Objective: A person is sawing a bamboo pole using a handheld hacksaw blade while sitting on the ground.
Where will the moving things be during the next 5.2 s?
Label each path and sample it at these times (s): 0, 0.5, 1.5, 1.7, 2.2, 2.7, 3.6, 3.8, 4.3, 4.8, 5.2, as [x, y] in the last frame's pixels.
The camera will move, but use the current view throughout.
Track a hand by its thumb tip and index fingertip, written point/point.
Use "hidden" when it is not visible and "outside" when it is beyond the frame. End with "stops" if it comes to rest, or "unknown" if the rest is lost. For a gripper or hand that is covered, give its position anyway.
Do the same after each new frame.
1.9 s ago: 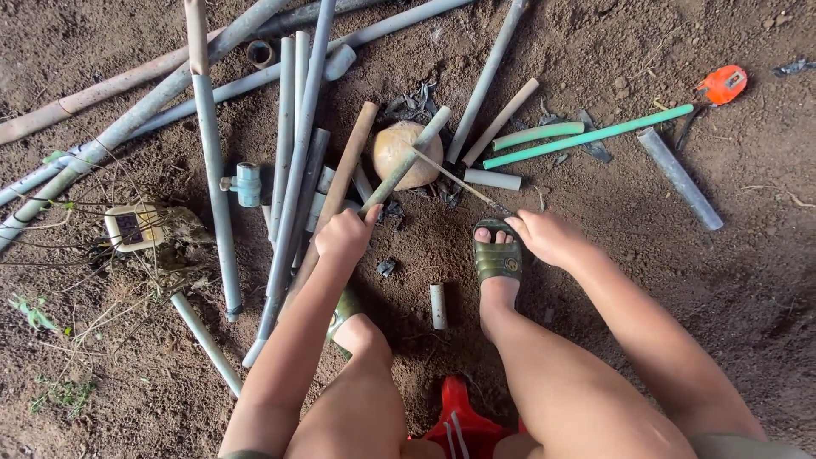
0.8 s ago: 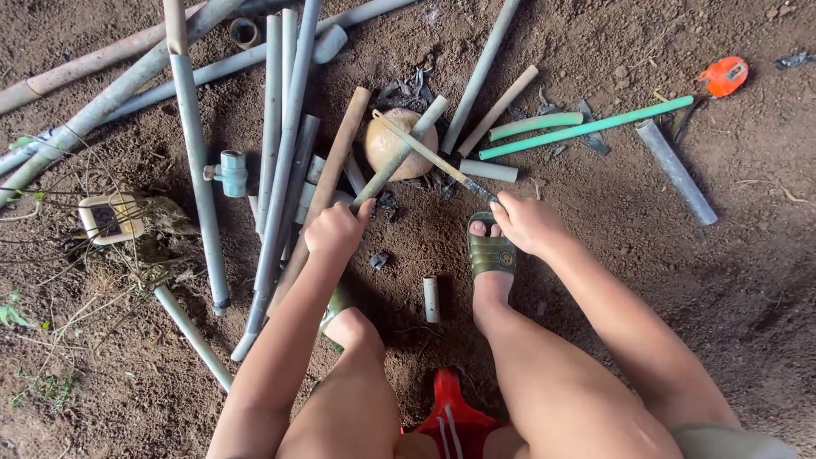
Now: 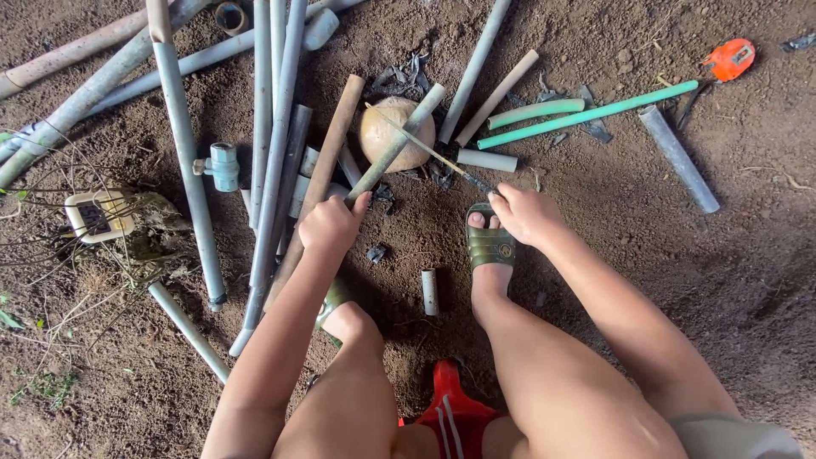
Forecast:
hacksaw blade: [436, 154] [442, 159] [422, 143] [452, 168] [437, 161] [435, 153] [451, 167] [425, 145] [433, 151] [453, 165] [463, 174]
right hand: [492, 199]/[501, 207] [489, 199]/[495, 197] [476, 200]/[484, 203] [504, 222]/[511, 218] [489, 210]/[497, 206] [489, 207]/[501, 214] [493, 213]/[504, 210] [475, 201]/[488, 201] [482, 208]/[495, 209] [496, 211]/[511, 212] [515, 229]/[529, 228]

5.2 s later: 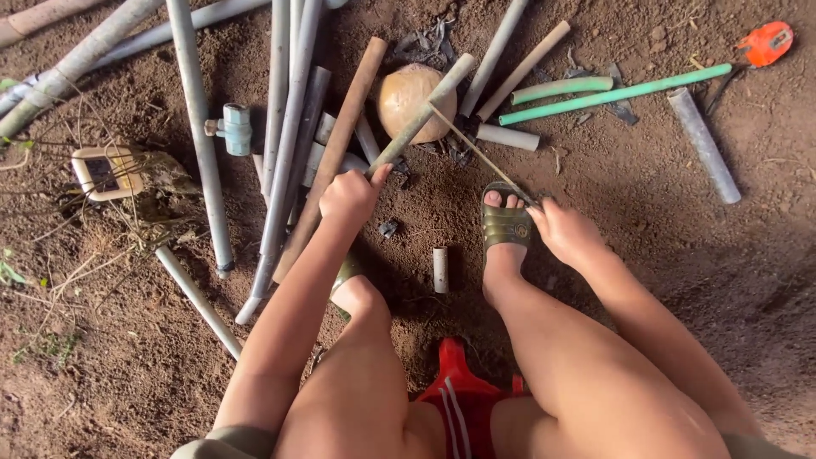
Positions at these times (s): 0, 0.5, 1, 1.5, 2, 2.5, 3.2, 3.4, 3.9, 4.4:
hacksaw blade: [481, 154] [468, 145] [448, 125] [447, 122] [445, 125] [457, 133] [455, 132] [477, 150] [479, 147] [461, 141]
right hand: [532, 213]/[545, 213] [513, 199]/[523, 197] [487, 190]/[499, 191] [501, 182]/[510, 183] [487, 183]/[491, 188] [503, 195]/[515, 198] [495, 184]/[502, 190] [534, 201]/[541, 210] [526, 195]/[529, 200] [515, 200]/[521, 199]

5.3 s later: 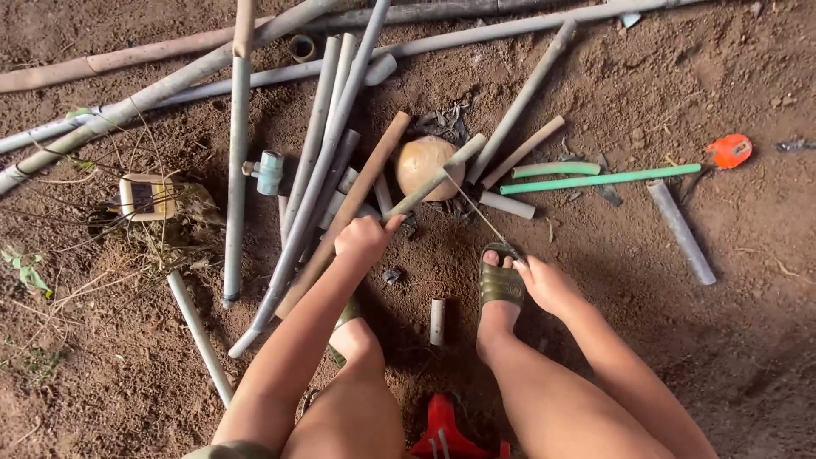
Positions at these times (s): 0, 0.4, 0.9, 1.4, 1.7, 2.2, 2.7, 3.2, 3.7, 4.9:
short grey-green pipe: [427, 184] [426, 181] [426, 181] [424, 181] [425, 182] [426, 182] [427, 185] [426, 184] [427, 184] [412, 176]
hacksaw blade: [478, 212] [452, 179] [456, 185] [454, 182] [478, 211] [480, 210] [479, 212] [477, 210] [465, 197] [450, 176]
right hand: [519, 266]/[522, 266] [489, 237]/[493, 248] [495, 242]/[499, 254] [495, 237]/[499, 243] [522, 263]/[525, 268] [519, 262]/[522, 270] [519, 264]/[518, 277] [517, 263]/[517, 273] [496, 248]/[499, 262] [496, 218]/[496, 237]

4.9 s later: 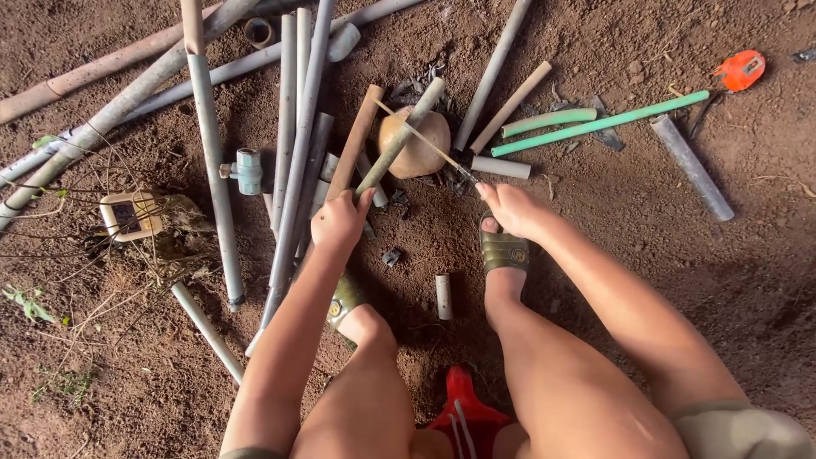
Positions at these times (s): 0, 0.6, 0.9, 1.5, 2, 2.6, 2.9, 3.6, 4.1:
short grey-green pipe: [393, 148] [398, 150] [394, 162] [397, 156] [394, 155] [394, 159] [408, 180] [404, 159] [405, 161]
hacksaw blade: [428, 143] [430, 144] [428, 145] [434, 146] [432, 142] [432, 148] [450, 181] [451, 167] [460, 175]
left hand: [372, 192]/[351, 210] [363, 190]/[373, 206] [328, 193]/[356, 205] [370, 207]/[355, 221] [367, 205]/[352, 220] [365, 204]/[345, 228] [370, 211]/[352, 237] [366, 203]/[359, 229] [368, 202]/[355, 233]
right hand: [480, 182]/[486, 201] [484, 187]/[497, 208] [484, 186]/[497, 208] [492, 190]/[503, 213] [490, 187]/[501, 206] [490, 193]/[496, 214] [500, 229]/[508, 237] [496, 207]/[497, 222] [506, 215]/[507, 234]

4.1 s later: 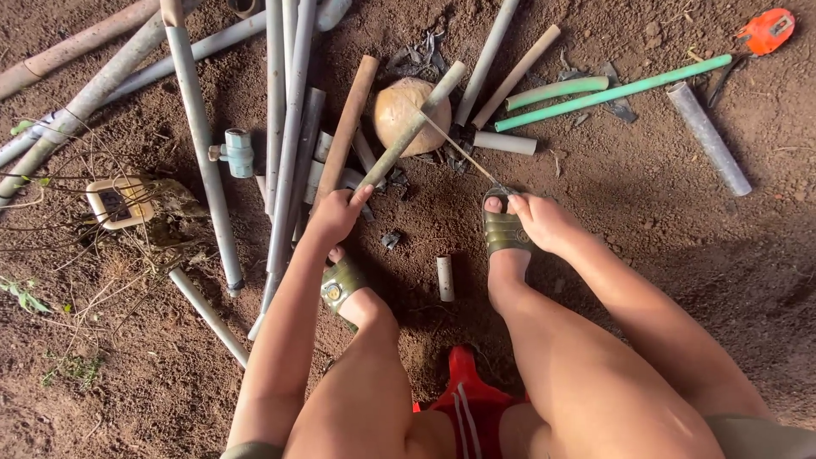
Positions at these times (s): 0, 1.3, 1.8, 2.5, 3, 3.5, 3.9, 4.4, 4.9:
short grey-green pipe: [403, 138] [400, 131] [397, 131] [403, 133] [402, 130] [391, 125] [398, 126] stops
hacksaw blade: [463, 153] [476, 147] [433, 125] [458, 141] [467, 148] [456, 139] [469, 144] [471, 152] [465, 148]
left hand: [365, 183]/[354, 216] [367, 177]/[356, 208] [364, 182]/[351, 208] stops
right hand: [512, 195]/[513, 214] [544, 188]/[545, 206] [488, 171]/[495, 196] [506, 190]/[511, 211] [514, 198]/[521, 215] [510, 186]/[514, 203] [530, 193]/[531, 212] [528, 202]/[535, 212] [519, 192]/[524, 204]

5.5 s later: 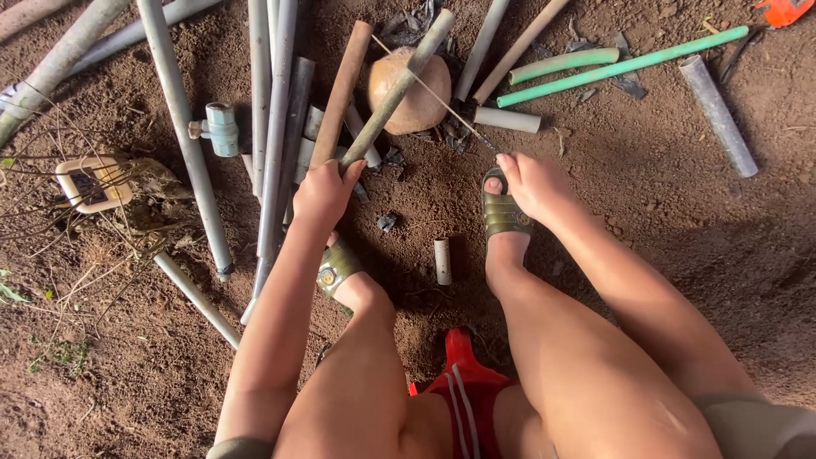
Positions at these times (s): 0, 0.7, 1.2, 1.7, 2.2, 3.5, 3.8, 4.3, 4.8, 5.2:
hacksaw blade: [437, 97] [445, 105] [442, 102] [442, 101] [447, 110] [454, 107] [464, 103] [475, 119] [444, 94] [429, 88]
left hand: [356, 161]/[340, 183] [358, 160]/[339, 183] [357, 158]/[338, 185] [359, 157]/[339, 184] [360, 159]/[338, 187] [362, 152]/[340, 172] [363, 145]/[340, 162] [357, 146]/[336, 167] [354, 146]/[338, 172] [356, 142]/[338, 178]
right hand: [502, 153]/[507, 165] [507, 169]/[516, 192] [500, 165]/[508, 188] [499, 165]/[504, 185] [502, 170]/[509, 189] [505, 168]/[515, 181] [513, 165]/[520, 178] [530, 180]/[540, 177] [511, 159]/[502, 145] [497, 144]/[491, 133]

